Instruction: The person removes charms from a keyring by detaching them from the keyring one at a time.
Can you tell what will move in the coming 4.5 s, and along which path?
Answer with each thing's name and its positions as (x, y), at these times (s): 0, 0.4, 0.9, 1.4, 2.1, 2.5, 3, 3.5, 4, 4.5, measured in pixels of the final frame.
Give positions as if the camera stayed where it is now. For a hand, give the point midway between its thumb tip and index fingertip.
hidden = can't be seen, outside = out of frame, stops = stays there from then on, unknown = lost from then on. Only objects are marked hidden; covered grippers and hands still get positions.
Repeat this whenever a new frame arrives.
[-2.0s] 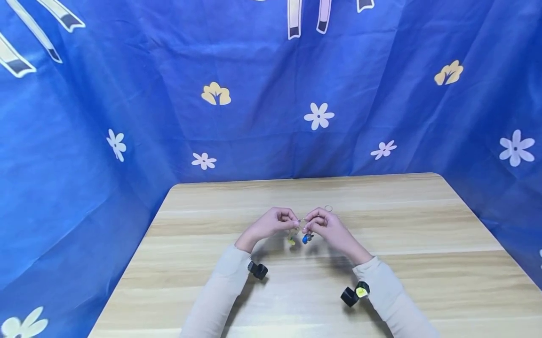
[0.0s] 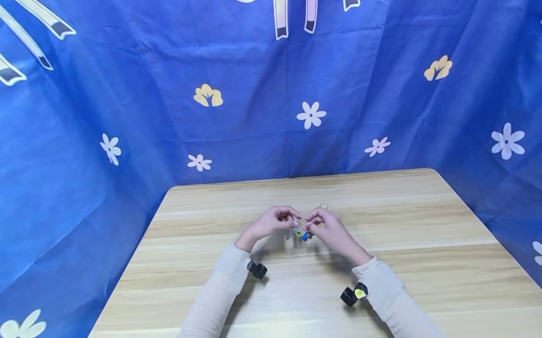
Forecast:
blue figure charm: (307, 236) (306, 234) (312, 231) (333, 222) (345, 220) stops
green and yellow charm: (298, 235) (297, 236) (298, 229) (296, 228) (290, 232) (289, 233) (285, 234) (289, 235) stops
metal keyring with silver key: (295, 227) (295, 227) (296, 222) (291, 223) (284, 227) (282, 228) (281, 230) (282, 228) (283, 229) (286, 229)
left hand: (284, 222) (285, 223) (282, 220) (277, 218) (274, 220) (272, 221) (270, 222) (272, 223) stops
right hand: (292, 224) (292, 224) (297, 219) (319, 212) (333, 208) (331, 204) (331, 203) (339, 198) (323, 199) (287, 221)

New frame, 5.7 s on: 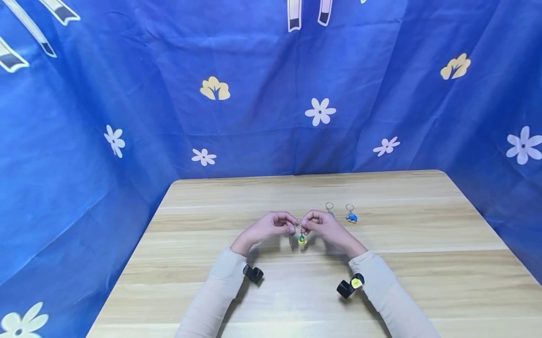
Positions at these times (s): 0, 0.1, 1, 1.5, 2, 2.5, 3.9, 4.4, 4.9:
green and yellow charm: (302, 239) (301, 239) (305, 236) (309, 234) (307, 236) (307, 238) (310, 235) (306, 238) (313, 235)
metal keyring with silver key: (295, 231) (294, 231) (298, 227) (300, 225) (300, 226) (302, 226) stops
left hand: (282, 229) (281, 229) (283, 228) (286, 222) (285, 224) (288, 222) (290, 225) (291, 220) (290, 225)

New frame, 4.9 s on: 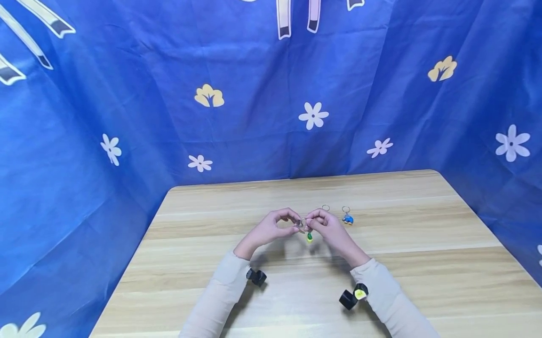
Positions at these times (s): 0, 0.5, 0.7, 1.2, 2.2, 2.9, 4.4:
green and yellow charm: (309, 237) (310, 239) (310, 241) (312, 244) (309, 240) (316, 238) (317, 224)
left hand: (286, 226) (287, 229) (288, 229) (289, 227) (284, 228) (281, 221) (281, 217)
right hand: (293, 221) (292, 225) (293, 227) (296, 226) (291, 229) (300, 221) (304, 206)

